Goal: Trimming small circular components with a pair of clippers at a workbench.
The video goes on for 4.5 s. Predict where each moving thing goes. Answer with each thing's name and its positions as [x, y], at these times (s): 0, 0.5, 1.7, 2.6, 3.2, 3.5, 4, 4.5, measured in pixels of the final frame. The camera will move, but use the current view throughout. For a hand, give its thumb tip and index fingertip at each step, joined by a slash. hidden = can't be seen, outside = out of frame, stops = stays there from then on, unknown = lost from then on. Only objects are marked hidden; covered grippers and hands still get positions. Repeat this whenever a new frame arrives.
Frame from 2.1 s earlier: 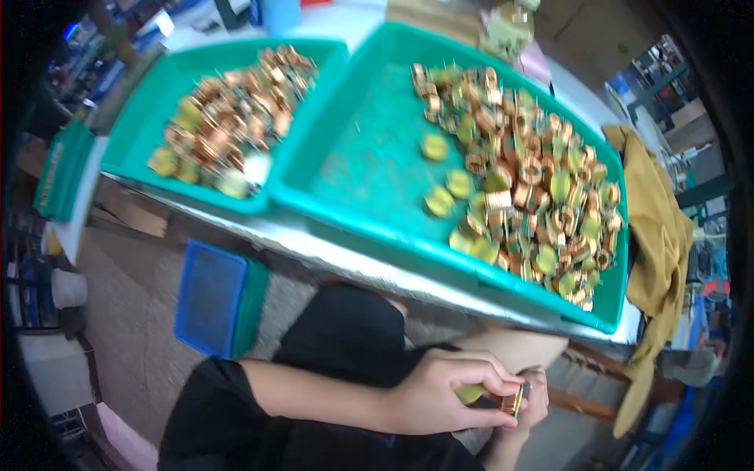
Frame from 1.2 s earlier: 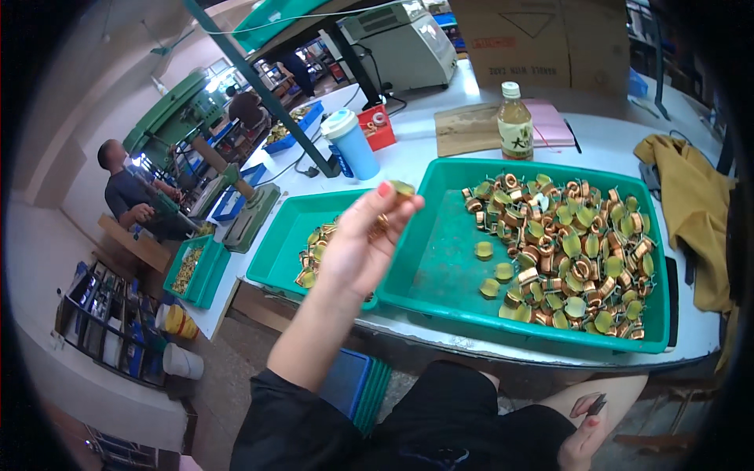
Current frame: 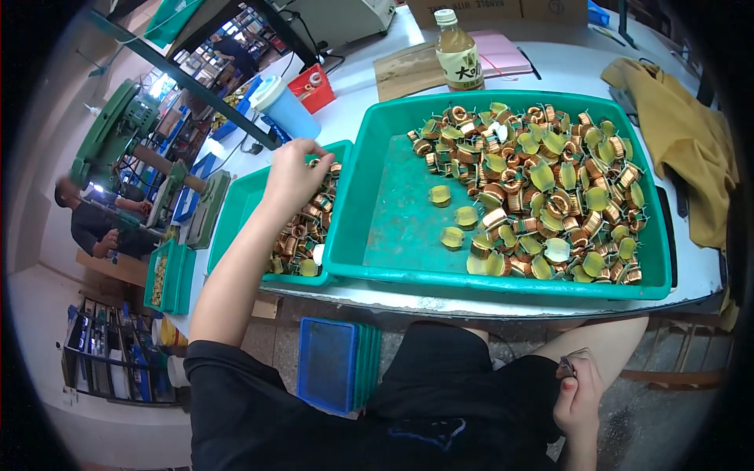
green-handled pliers: [567, 369] [552, 376] [570, 393] [547, 391] [544, 397] [541, 398] [545, 386] [560, 371]
copper coil with yellow base: [439, 195] [438, 192] [503, 397] [509, 387] [511, 397] [511, 397] [517, 384] [516, 374]
left hand: [332, 161]/[323, 160] [435, 201]/[430, 186] [487, 429]/[505, 380] [499, 411]/[497, 372] [495, 422]/[503, 388] [496, 424]/[505, 391] [502, 413]/[506, 381] [506, 381]/[519, 360]
right hand: [559, 376]/[560, 370] [546, 384]/[552, 375] [575, 413]/[544, 386] [533, 400]/[547, 386] [529, 403]/[544, 391] [528, 403]/[542, 393] [534, 390]/[550, 385] [551, 385]/[556, 376]

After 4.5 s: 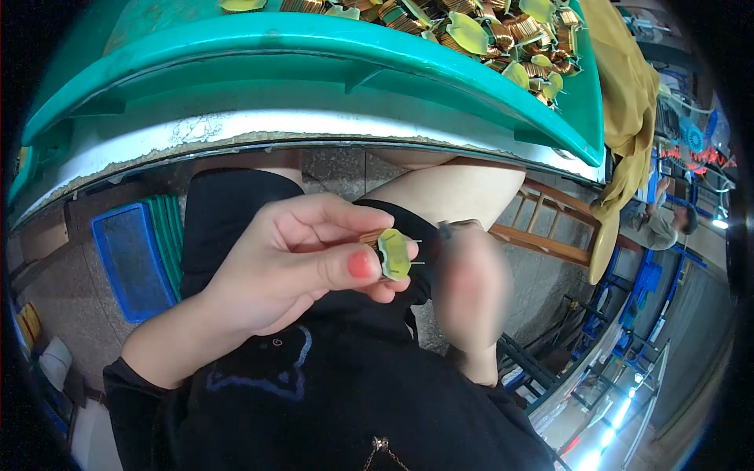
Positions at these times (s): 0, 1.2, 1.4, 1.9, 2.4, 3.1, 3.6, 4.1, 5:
green-handled pliers: [445, 235] [423, 250] [424, 236] [427, 263] [427, 267] [435, 255] [440, 246] [441, 252] [422, 243]
copper coil with yellow base: [389, 253] [392, 255] [395, 239] [391, 245] [397, 254] [405, 268] [402, 259] [406, 266] [390, 254]
left hand: [375, 272]/[386, 226] [387, 294]/[387, 232] [388, 286]/[395, 219] [377, 289]/[388, 216] [384, 294]/[402, 230] [390, 287]/[411, 218] [382, 241]/[409, 232] [390, 253]/[408, 249] [391, 304]/[381, 201]
right hand: [438, 259]/[436, 241] [402, 258]/[422, 243] [407, 251]/[424, 236] [412, 274]/[419, 253] [406, 277]/[423, 253] [446, 266]/[439, 245] [427, 265]/[426, 245] [426, 270]/[429, 252] [417, 262]/[423, 254]

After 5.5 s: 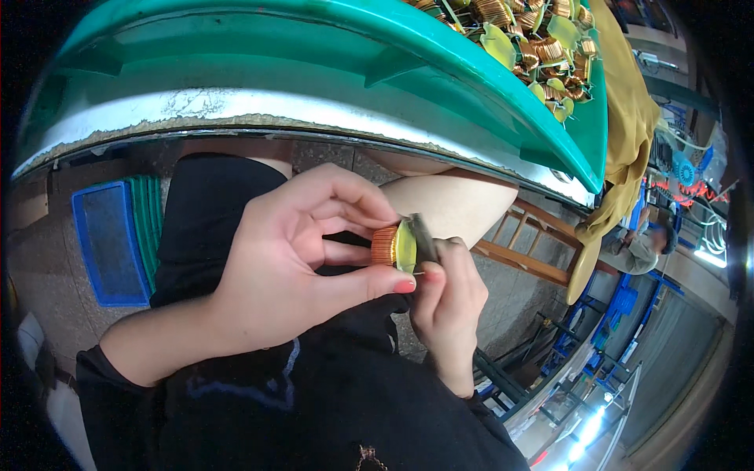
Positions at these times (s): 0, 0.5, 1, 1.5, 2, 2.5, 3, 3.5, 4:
green-handled pliers: [425, 241] [430, 256] [440, 258] [433, 264] [456, 302] [429, 295] [457, 317] [451, 338] [462, 302]
copper coil with yellow base: [395, 246] [398, 275] [403, 273] [403, 286] [405, 273] [400, 269] [419, 295] [437, 329] [436, 337]
left hand: [388, 294]/[379, 213] [385, 322]/[395, 255] [390, 327]/[399, 263] [397, 338]/[403, 285] [394, 328]/[403, 264] [393, 326]/[403, 265] [403, 330]/[412, 284] [410, 355]/[418, 331] [416, 358]/[427, 336]
right hand: [415, 263]/[424, 252] [416, 268]/[423, 246] [420, 268]/[429, 248] [415, 273]/[429, 246] [451, 301]/[433, 261] [410, 312]/[417, 272] [441, 317]/[433, 268] [443, 346]/[434, 292] [437, 308]/[433, 256]

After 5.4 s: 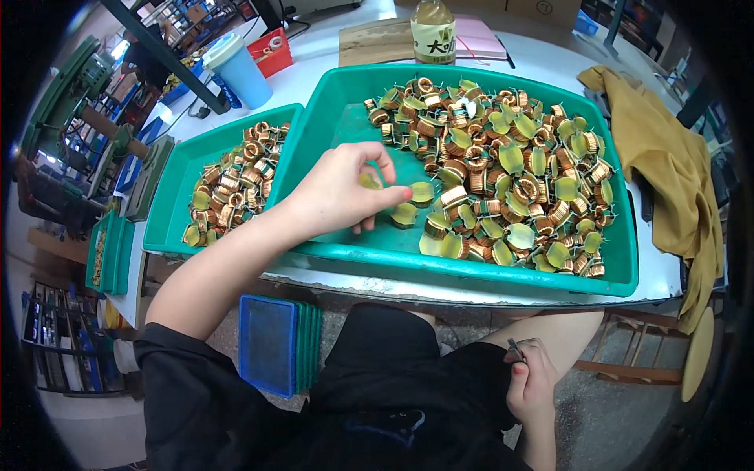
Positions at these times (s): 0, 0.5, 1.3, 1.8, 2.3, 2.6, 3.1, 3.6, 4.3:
green-handled pliers: [517, 353] [502, 352] [496, 354] [515, 362] [539, 372] [533, 388] [523, 389] [516, 397] [507, 391]
copper coil with yellow base: [370, 180] [370, 203] [399, 281] [425, 354] [430, 363] [440, 365] [447, 371] [450, 374] [441, 375]
copper coil with yellow base: [403, 215] [405, 221] [388, 180] [459, 373] [477, 369] [478, 383] stops
left hand: [395, 195]/[389, 193] [398, 228]/[379, 210] [380, 179]/[403, 170] [444, 369]/[481, 332] [467, 394]/[479, 344] [459, 414]/[475, 355] [466, 424]/[483, 360] [468, 424]/[479, 364] [464, 425]/[477, 373]
right hand: [509, 364]/[512, 355] [500, 364]/[504, 353] [496, 367]/[499, 356] [486, 389]/[487, 378] [538, 386]/[508, 381] [551, 396]/[511, 384] [506, 404]/[515, 388] [500, 401]/[516, 390] [491, 395]/[507, 387]

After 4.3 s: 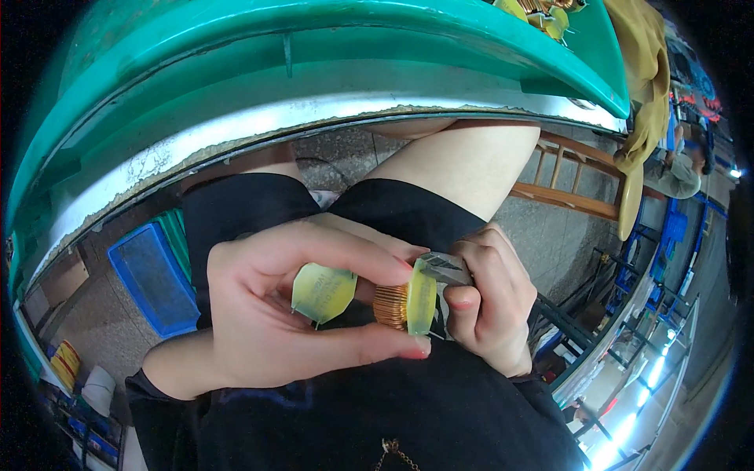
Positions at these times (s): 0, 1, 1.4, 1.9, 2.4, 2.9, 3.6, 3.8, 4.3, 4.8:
green-handled pliers: [449, 270] [490, 219] [454, 245] [441, 258] [470, 245] [500, 231] [446, 275] [447, 276] [442, 271] [447, 259]
copper coil with yellow base: [323, 292] [325, 248] [330, 249] [339, 256] [329, 256] [334, 249] [325, 260] [323, 265] [323, 264] [322, 258]
copper coil with yellow base: [408, 300] [397, 245] [401, 256] [409, 269] [394, 256] [407, 244] [402, 261] [403, 263] [401, 261] [403, 271]
left hand: [402, 360]/[394, 278] [395, 280]/[392, 200] [371, 244]/[405, 210] [384, 265]/[417, 227] [397, 303]/[395, 214] [399, 295]/[392, 203] [398, 315]/[398, 226] [396, 320]/[400, 229] [395, 314]/[400, 235] [414, 341]/[382, 220]
right hand: [426, 287]/[444, 258] [455, 245]/[457, 232] [432, 262]/[445, 234] [416, 272]/[439, 240] unknown

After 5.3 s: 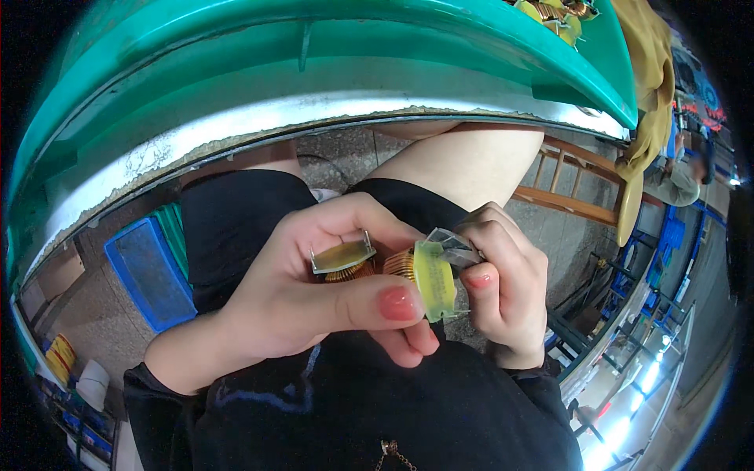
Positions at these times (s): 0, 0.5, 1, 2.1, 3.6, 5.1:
green-handled pliers: [459, 251] [455, 255] [452, 242] [475, 227] [470, 213] [500, 312]
copper coil with yellow base: [344, 261] [345, 261] [336, 250] [352, 257] [361, 244] [355, 292]
copper coil with yellow base: [423, 279] [420, 283] [413, 264] [424, 250] [428, 237] [440, 292]
left hand: [429, 301]/[403, 240] [425, 291]/[406, 258] [417, 309]/[404, 233] [427, 308]/[420, 225] [421, 295]/[415, 222] [437, 339]/[421, 280]
right hand: [446, 263]/[452, 247] [437, 270]/[445, 250] [435, 265]/[454, 246] [439, 239]/[467, 226] [441, 236]/[460, 223] [481, 306]/[476, 258]

